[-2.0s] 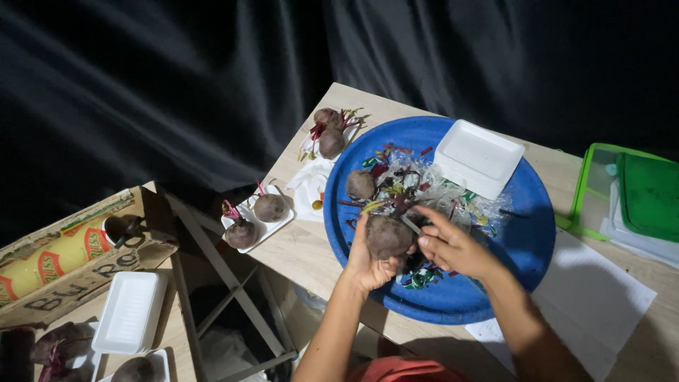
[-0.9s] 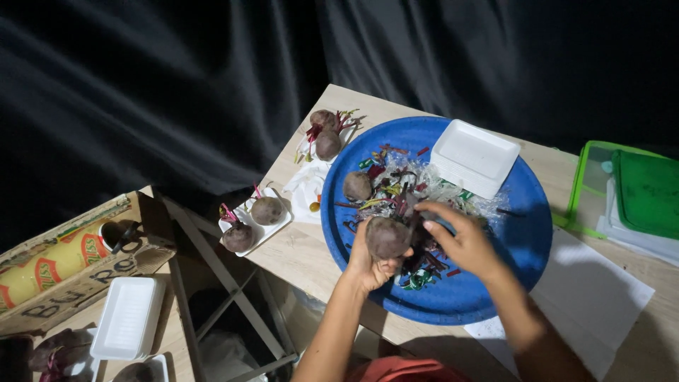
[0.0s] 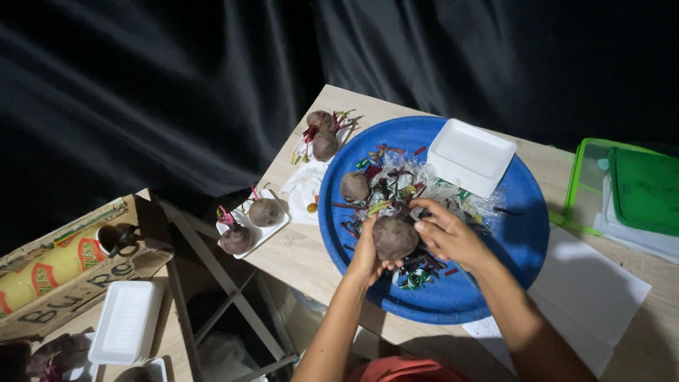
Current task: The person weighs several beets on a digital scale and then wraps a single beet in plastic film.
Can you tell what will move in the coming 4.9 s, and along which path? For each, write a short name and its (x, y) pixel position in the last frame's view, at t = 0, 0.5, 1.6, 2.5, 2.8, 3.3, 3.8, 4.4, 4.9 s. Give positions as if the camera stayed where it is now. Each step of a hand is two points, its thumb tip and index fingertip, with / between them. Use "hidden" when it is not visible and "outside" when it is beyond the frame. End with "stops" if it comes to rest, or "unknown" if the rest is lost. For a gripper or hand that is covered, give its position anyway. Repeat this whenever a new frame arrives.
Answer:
beet with yellow-green and red stems: (395, 238) (398, 242) (395, 243) (381, 245) (357, 253) (271, 279) (175, 317) (130, 342) (167, 297)
blue-handled knife: (465, 272) (466, 276) (455, 268) (447, 246) (447, 249) (447, 255) stops
left hand: (375, 213)/(400, 225) (378, 217)/(405, 231) (379, 213)/(398, 224) (360, 224)/(389, 235) (336, 238)/(365, 244) (253, 275)/(262, 268) (145, 327)/(161, 313) (118, 353)/(124, 349) (154, 303)/(153, 293)
right hand: (419, 226)/(411, 205) (417, 224)/(413, 206) (435, 222)/(419, 204) (426, 219)/(438, 220) (415, 222)/(434, 202) (269, 275)/(270, 255) (164, 323)/(181, 292) (110, 358)/(118, 325) (186, 279)/(185, 264)

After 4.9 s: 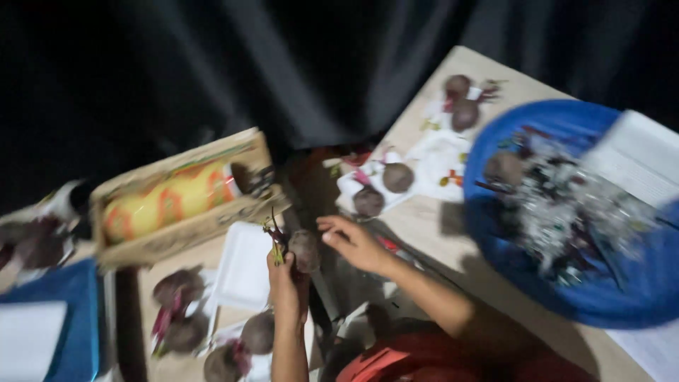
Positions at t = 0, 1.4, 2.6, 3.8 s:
beet with yellow-green and red stems: (302, 251) (253, 267) outside outside
round beet with short red stems: (504, 168) (283, 185) (40, 310) outside
left hand: (292, 256)/(286, 244) (250, 272)/(246, 255) outside outside
right hand: (326, 237)/(319, 221) (310, 159)/(284, 170) (55, 318)/(43, 281) (8, 334)/outside

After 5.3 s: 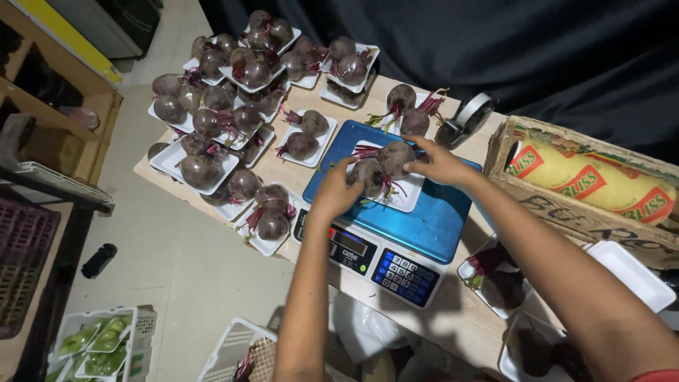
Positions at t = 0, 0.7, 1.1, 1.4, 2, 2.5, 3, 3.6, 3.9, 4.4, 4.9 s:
beet with yellow-green and red stems: (367, 176) (379, 183) (380, 186) (375, 182) (373, 179) (371, 171) (367, 161) (360, 158) stops
left hand: (362, 185)/(357, 159) (387, 203)/(372, 170) (385, 205)/(370, 169) (377, 197)/(362, 169) (383, 195)/(364, 162) (390, 188)/(364, 158) (374, 173)/(354, 147) (292, 186)/(277, 179) (267, 200)/(272, 210) (240, 222)/(243, 239) (327, 208)/(321, 204)
right hand: (404, 166)/(401, 135) (393, 165)/(396, 141) (395, 167)/(401, 141) (395, 165)/(400, 139) (398, 162)/(404, 140) (395, 165)/(403, 138) (399, 165)/(403, 137) (451, 147)/(456, 135) (452, 158)/(457, 150) (457, 149)/(461, 143) (445, 165)/(448, 160)

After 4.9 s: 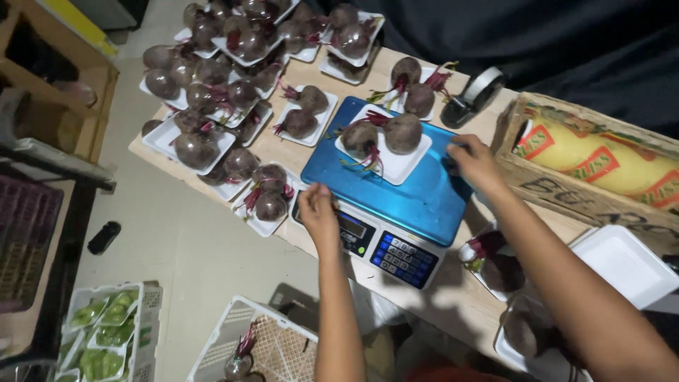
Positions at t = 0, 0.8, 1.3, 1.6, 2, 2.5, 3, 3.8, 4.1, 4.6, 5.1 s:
beet with yellow-green and red stems: (360, 139) (367, 149) (569, 189) outside outside outside outside outside outside outside hidden
round beet with short red stems: (403, 134) (409, 145) (623, 217) outside outside outside outside outside outside outside hidden
white foam tray: (384, 147) (434, 161) outside outside outside outside outside outside outside outside hidden
white foam tray: (623, 267) (623, 267) (623, 267) (623, 267) (623, 267) (623, 267) (623, 267) (623, 267) (623, 267) (593, 281) (630, 244)
left hand: (324, 189)/(318, 185) (355, 143)/(335, 144) (533, 171)/(528, 169) outside outside outside outside outside outside (661, 337)/(640, 308) (581, 313)/(544, 275)
right hand: (448, 146)/(452, 140) (415, 150)/(429, 145) (637, 235)/(611, 207) outside outside outside outside outside outside (611, 272)/(606, 249) outside

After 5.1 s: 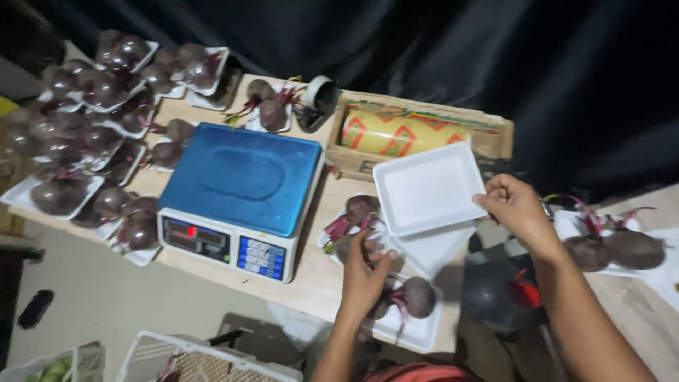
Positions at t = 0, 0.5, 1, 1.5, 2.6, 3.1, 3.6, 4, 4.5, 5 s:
white foam tray: (430, 189) (252, 180) (246, 177) stops
large plastic-wrapped beet: hidden hidden outside outside outside outside outside outside outside (276, 364)
left hand: (392, 254)/(370, 230) (215, 196)/(213, 191) (230, 243)/(216, 239) outside outside outside outside outside outside (209, 374)/(227, 363)
right hand: (476, 197)/(488, 198) (335, 241)/(336, 228) (311, 299)/(309, 291) outside/(340, 373) outside outside outside (222, 381)/outside (246, 370)/(247, 372) (275, 338)/(263, 337)

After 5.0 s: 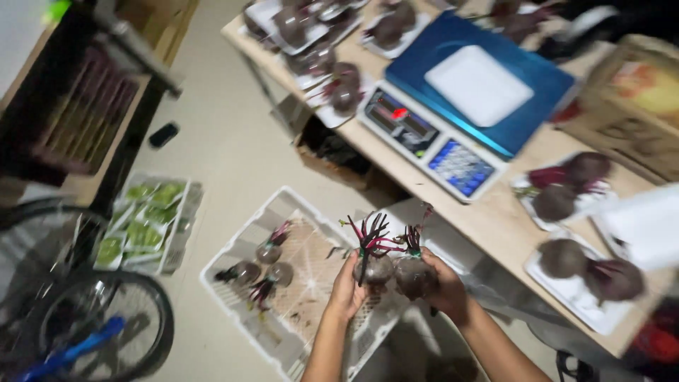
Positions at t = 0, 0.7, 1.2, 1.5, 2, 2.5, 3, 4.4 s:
large plastic-wrapped beet: (414, 276) (544, 196) (488, 96) (486, 94) (490, 89) (488, 92) (488, 93) (546, 88)
small plastic-wrapped beet: (373, 270) (474, 171) (450, 67) (453, 70) (451, 67) (451, 71) (451, 72) (500, 35)
left hand: (357, 253)/(371, 253) (479, 179)/(452, 151) (457, 89)/(438, 52) (457, 92)/(442, 53) (460, 84)/(438, 51) (461, 88)/(441, 56) (372, 5)/outside (510, 61)/(505, 2)
right hand: (420, 254)/(406, 247) (553, 204)/(556, 173) (472, 99)/(506, 90) (472, 94)/(503, 93) (477, 96)/(509, 90) (475, 100)/(511, 95) (541, 77)/(568, 83) (529, 99)/(562, 71)

